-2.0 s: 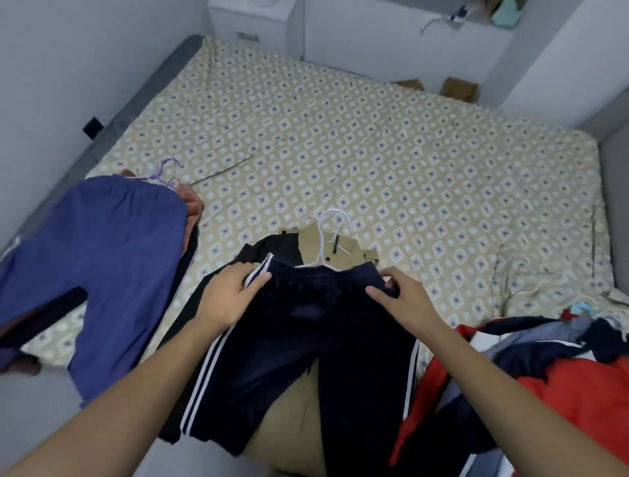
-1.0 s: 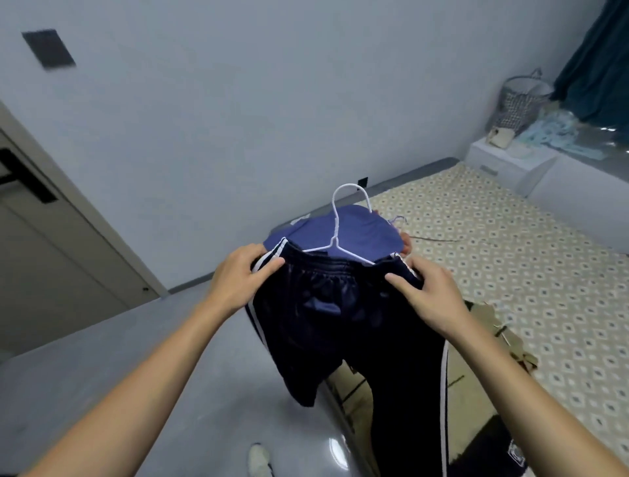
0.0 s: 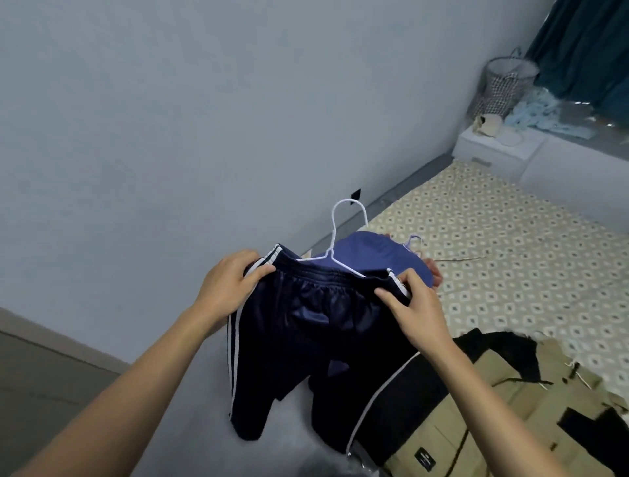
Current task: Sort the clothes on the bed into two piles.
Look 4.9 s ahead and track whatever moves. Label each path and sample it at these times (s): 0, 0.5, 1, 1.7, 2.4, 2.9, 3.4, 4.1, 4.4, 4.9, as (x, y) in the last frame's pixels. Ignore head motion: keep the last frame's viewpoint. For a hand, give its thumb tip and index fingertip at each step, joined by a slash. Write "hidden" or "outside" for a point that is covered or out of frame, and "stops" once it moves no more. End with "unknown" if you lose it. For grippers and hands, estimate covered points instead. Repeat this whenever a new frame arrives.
navy track pants with white stripes: (319, 334) (363, 271) (367, 282) (375, 299) (390, 290) stops
khaki and black jacket: (477, 423) (477, 423) (477, 423) (477, 423) (477, 423) (450, 450) (480, 454) outside outside outside
left hand: (272, 263)/(252, 278) (347, 183)/(329, 191) (365, 206)/(352, 208) (414, 243)/(418, 234) (530, 349)/(525, 331) (539, 358)/(528, 339) (577, 357)/(556, 352) outside/(595, 473) outside unknown
right hand: (378, 287)/(398, 292) (419, 229)/(431, 234) (410, 243)/(420, 246) (456, 273)/(471, 272) (598, 404)/(619, 406) (614, 404)/(619, 419) outside outside unknown

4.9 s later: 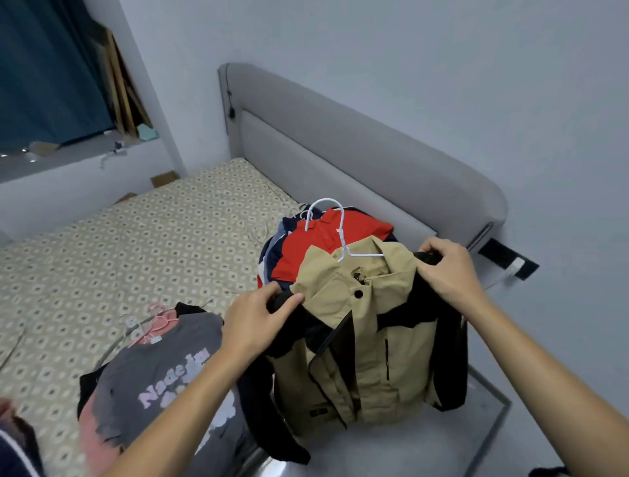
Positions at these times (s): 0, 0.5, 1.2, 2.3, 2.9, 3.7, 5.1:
khaki and black jacket: (359, 349) (349, 273) (332, 273) (301, 280) stops
gray T-shirt with rabbit print: (172, 388) (172, 388) (172, 388) (172, 388) (181, 388) (167, 421) (356, 302)
left hand: (299, 292)/(271, 309) (302, 221)/(295, 228) (275, 218)/(263, 217) (114, 361)/(100, 360) (108, 355)/(110, 358) (35, 440)/(38, 455) (301, 229)/(304, 228)
right hand: (409, 258)/(423, 264) (374, 190)/(382, 189) (322, 186)/(321, 183) (184, 323)/(186, 312) (169, 311)/(172, 312) (121, 338)/(122, 340) (369, 195)/(372, 196)

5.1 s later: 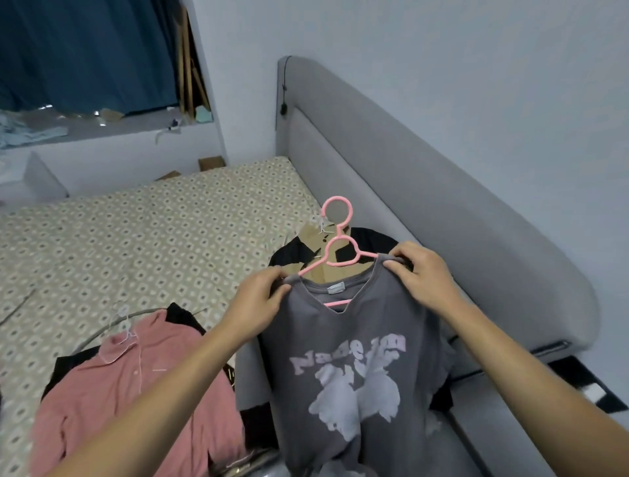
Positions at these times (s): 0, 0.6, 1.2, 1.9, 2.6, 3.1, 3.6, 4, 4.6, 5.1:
gray T-shirt with rabbit print: (349, 374) (348, 311) (290, 254) stops
pink button-up shirt: (133, 393) (133, 393) (133, 393) (133, 393) (70, 388) outside (355, 434) (367, 332) (354, 294) (307, 292)
left hand: (285, 287)/(289, 286) (279, 245)/(272, 234) (131, 324)/(118, 316) (94, 363)/(89, 360) (80, 360)/(69, 380) (107, 433)/(60, 469) (292, 353)/(249, 372) (325, 271)/(303, 288) (317, 241)/(306, 232) (251, 255)/(233, 253)
right hand: (387, 261)/(391, 264) (344, 227)/(346, 217) (193, 294)/(194, 280) (166, 340)/(171, 330) (142, 341)/(150, 342) (207, 391)/(226, 392) (383, 320)/(405, 323) (389, 253)/(405, 257) (368, 219)/(370, 213) (292, 242)/(289, 232)

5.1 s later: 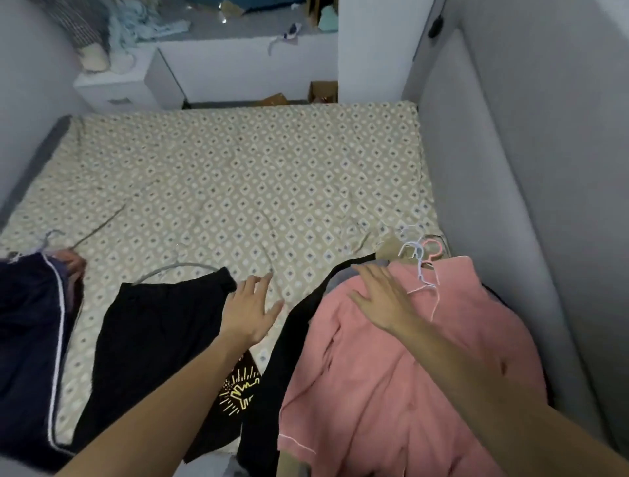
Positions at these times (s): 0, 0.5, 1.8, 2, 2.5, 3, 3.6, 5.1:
black shorts with yellow print: (162, 349) (162, 349) (65, 404) outside outside outside outside outside
left hand: (282, 297)/(268, 273) (140, 309)/(128, 296) outside outside outside outside outside outside
right hand: (350, 290)/(354, 266) (214, 291)/(226, 278) (136, 300)/(142, 315) (75, 362)/(65, 396) outside outside outside outside

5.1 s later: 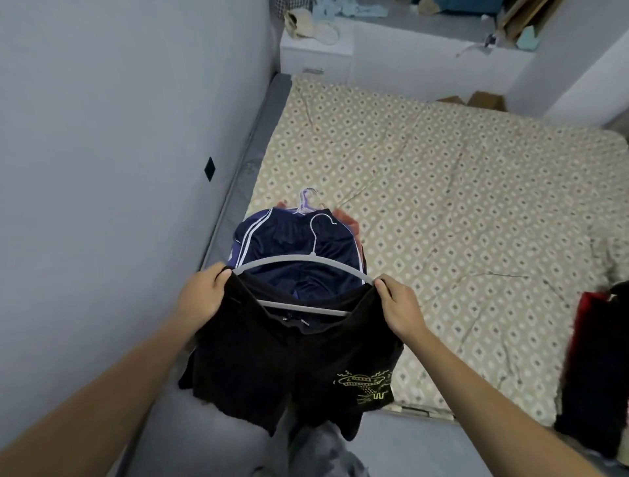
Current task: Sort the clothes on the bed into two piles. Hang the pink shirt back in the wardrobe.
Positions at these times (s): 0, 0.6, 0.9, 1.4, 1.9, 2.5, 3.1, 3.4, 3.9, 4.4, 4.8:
black shorts with yellow print: (295, 359) (297, 319) (295, 318) (303, 328) (303, 328) (303, 328) hidden hidden hidden hidden hidden
left hand: (226, 271)/(226, 281) (255, 230)/(253, 224) (255, 238)/(252, 228) (255, 248)/(256, 230) (447, 317)/(450, 273) outside outside outside outside outside outside
right hand: (378, 280)/(373, 292) (351, 238)/(351, 229) (348, 246)/(350, 237) (348, 269)/(360, 252) (545, 384)/(567, 360) outside outside outside outside outside outside

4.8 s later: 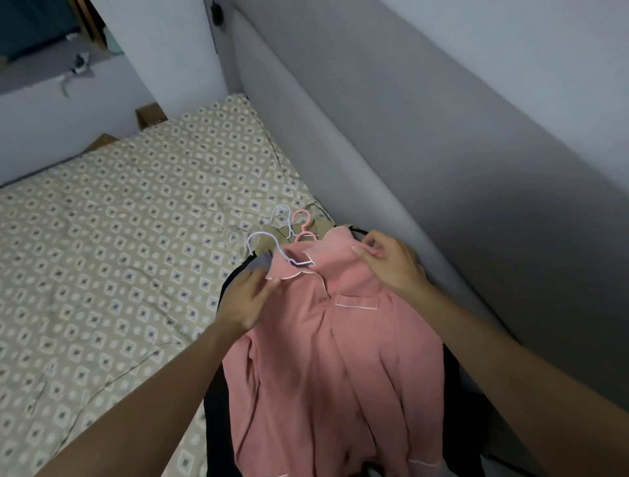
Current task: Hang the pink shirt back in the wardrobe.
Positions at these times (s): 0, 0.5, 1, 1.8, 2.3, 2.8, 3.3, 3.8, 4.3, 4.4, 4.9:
pink button-up shirt: (334, 359) (320, 423) outside hidden hidden hidden hidden hidden hidden hidden hidden
left hand: (277, 276)/(274, 281) (247, 355)/(252, 343) outside unknown
right hand: (355, 249)/(367, 251) (382, 354)/(387, 346) unknown

